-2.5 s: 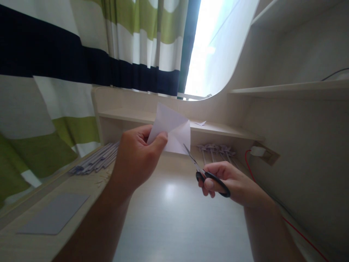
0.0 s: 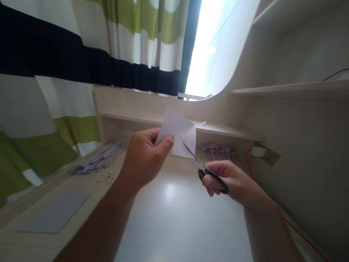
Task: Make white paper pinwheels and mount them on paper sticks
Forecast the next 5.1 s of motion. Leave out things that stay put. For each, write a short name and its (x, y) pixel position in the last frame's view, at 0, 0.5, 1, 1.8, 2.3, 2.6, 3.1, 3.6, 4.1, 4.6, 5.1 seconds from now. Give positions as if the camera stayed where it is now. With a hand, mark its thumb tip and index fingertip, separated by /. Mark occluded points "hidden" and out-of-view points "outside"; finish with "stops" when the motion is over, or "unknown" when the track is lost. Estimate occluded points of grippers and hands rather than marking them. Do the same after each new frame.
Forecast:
creased white paper square: (178, 135) (179, 135) (181, 136) (181, 137) (181, 137) (182, 137) (182, 137) (174, 132) (196, 169) (207, 149) (180, 128)
black-handled scissors: (204, 170) (204, 169) (204, 169) (204, 169) (204, 168) (205, 169) (204, 169) (219, 165) (221, 155) (236, 146) (210, 161)
left hand: (173, 137)/(169, 153) (173, 139)/(169, 153) (175, 140)/(170, 156) (176, 140)/(170, 158) (176, 139)/(170, 157) (176, 141)/(171, 158) (176, 140)/(171, 158) (169, 136)/(163, 149) (196, 161)/(191, 165) (198, 154)/(192, 167) (168, 134)/(165, 148)
right hand: (199, 181)/(208, 189) (199, 180)/(209, 189) (199, 179)/(209, 188) (199, 179)/(209, 187) (199, 178)/(209, 187) (199, 178)/(209, 187) (199, 178)/(209, 186) (213, 177)/(220, 178) (205, 166)/(210, 161) (214, 152)/(218, 149) (204, 171)/(202, 172)

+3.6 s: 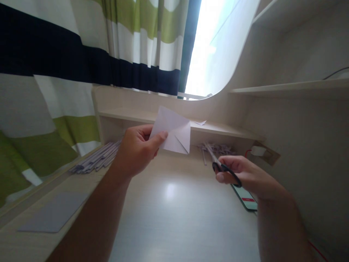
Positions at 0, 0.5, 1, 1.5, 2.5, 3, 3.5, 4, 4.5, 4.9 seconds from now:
creased white paper square: (173, 131) (195, 168) (206, 148) (179, 127) (181, 128) (181, 128) (178, 130) (178, 131) (181, 136) (180, 137)
black-handled scissors: (219, 164) (220, 154) (236, 145) (210, 160) (201, 169) stops
left hand: (168, 135)/(162, 149) (196, 160)/(190, 164) (197, 153)/(191, 166) (167, 133)/(164, 147) (169, 134)/(165, 150) (169, 134)/(165, 151) (170, 134)/(165, 151) (171, 136)/(165, 153) (176, 140)/(169, 157) (175, 139)/(168, 157)
right hand: (212, 176)/(219, 177) (204, 165)/(209, 160) (213, 151)/(217, 148) (203, 170)/(201, 172) (193, 185)/(201, 186) (193, 184)/(203, 188) (193, 183)/(205, 187) (194, 182)/(205, 186) stops

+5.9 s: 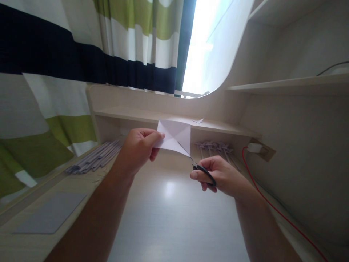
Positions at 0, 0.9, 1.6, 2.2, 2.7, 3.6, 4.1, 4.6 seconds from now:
creased white paper square: (174, 137) (177, 136) (178, 135) (179, 134) (174, 135) (185, 172) (190, 152) (171, 135)
black-handled scissors: (196, 166) (197, 165) (197, 164) (197, 163) (218, 148) (211, 151) (218, 144) (203, 163)
left hand: (164, 135)/(158, 151) (167, 136)/(160, 154) (167, 136)/(162, 153) (168, 136)/(162, 152) (164, 133)/(162, 143) (186, 157)/(180, 162) (187, 156)/(184, 164) (164, 138)/(160, 149)
right hand: (187, 177)/(201, 183) (188, 176)/(200, 181) (187, 176)/(200, 180) (188, 176)/(200, 180) (201, 158)/(207, 159) (196, 162)/(200, 163) (203, 150)/(205, 155) (196, 173)/(194, 175)

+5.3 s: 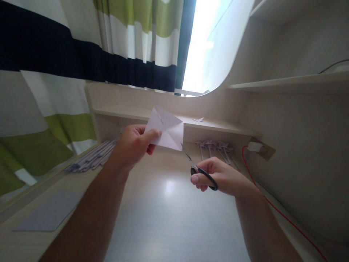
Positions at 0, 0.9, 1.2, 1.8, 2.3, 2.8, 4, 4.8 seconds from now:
creased white paper square: (166, 130) (169, 132) (169, 132) (169, 132) (169, 132) (169, 132) (175, 134) (176, 137)
left hand: (161, 133)/(156, 145) (164, 134)/(158, 148) (163, 134)/(158, 148) (163, 133)/(158, 147) (164, 133)/(158, 147) (164, 133)/(159, 147) (170, 137)/(163, 150) (174, 140)/(166, 153)

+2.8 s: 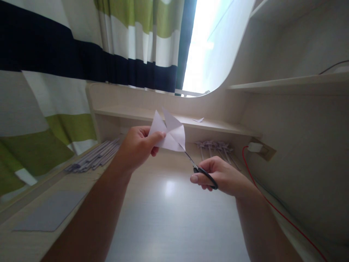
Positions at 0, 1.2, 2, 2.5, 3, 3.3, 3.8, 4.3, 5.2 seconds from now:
creased white paper square: (170, 132) (175, 135) (177, 137) (176, 138) (176, 138) (178, 138) (177, 138) (170, 133) (189, 155)
black-handled scissors: (197, 167) (198, 167) (198, 167) (198, 166) (198, 166) (198, 166) (198, 166) (205, 184) (215, 147)
left hand: (165, 134)/(159, 148) (171, 137)/(164, 150) (174, 140)/(166, 153) (174, 141)/(166, 154) (174, 141)/(167, 153) (175, 141)/(168, 154) (176, 141)/(169, 153) (166, 132)/(164, 140) (185, 159)/(182, 159)
right hand: (189, 182)/(202, 188) (190, 182)/(201, 188) (190, 178)/(199, 188) (190, 178)/(200, 186) (189, 178)/(202, 186) (190, 178)/(201, 186) (189, 178)/(201, 186) (200, 198)/(214, 193) (200, 155)/(205, 161)

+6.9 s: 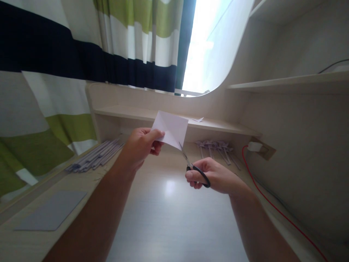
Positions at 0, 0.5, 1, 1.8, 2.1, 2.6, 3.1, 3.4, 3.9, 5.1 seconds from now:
creased white paper square: (170, 130) (172, 131) (171, 131) (171, 131) (172, 132) (175, 135) (169, 143) stops
left hand: (167, 133)/(162, 143) (169, 135)/(163, 145) (167, 135)/(162, 146) (167, 135)/(162, 146) (168, 137)/(163, 148) (172, 141)/(166, 150) (165, 135)/(162, 140) stops

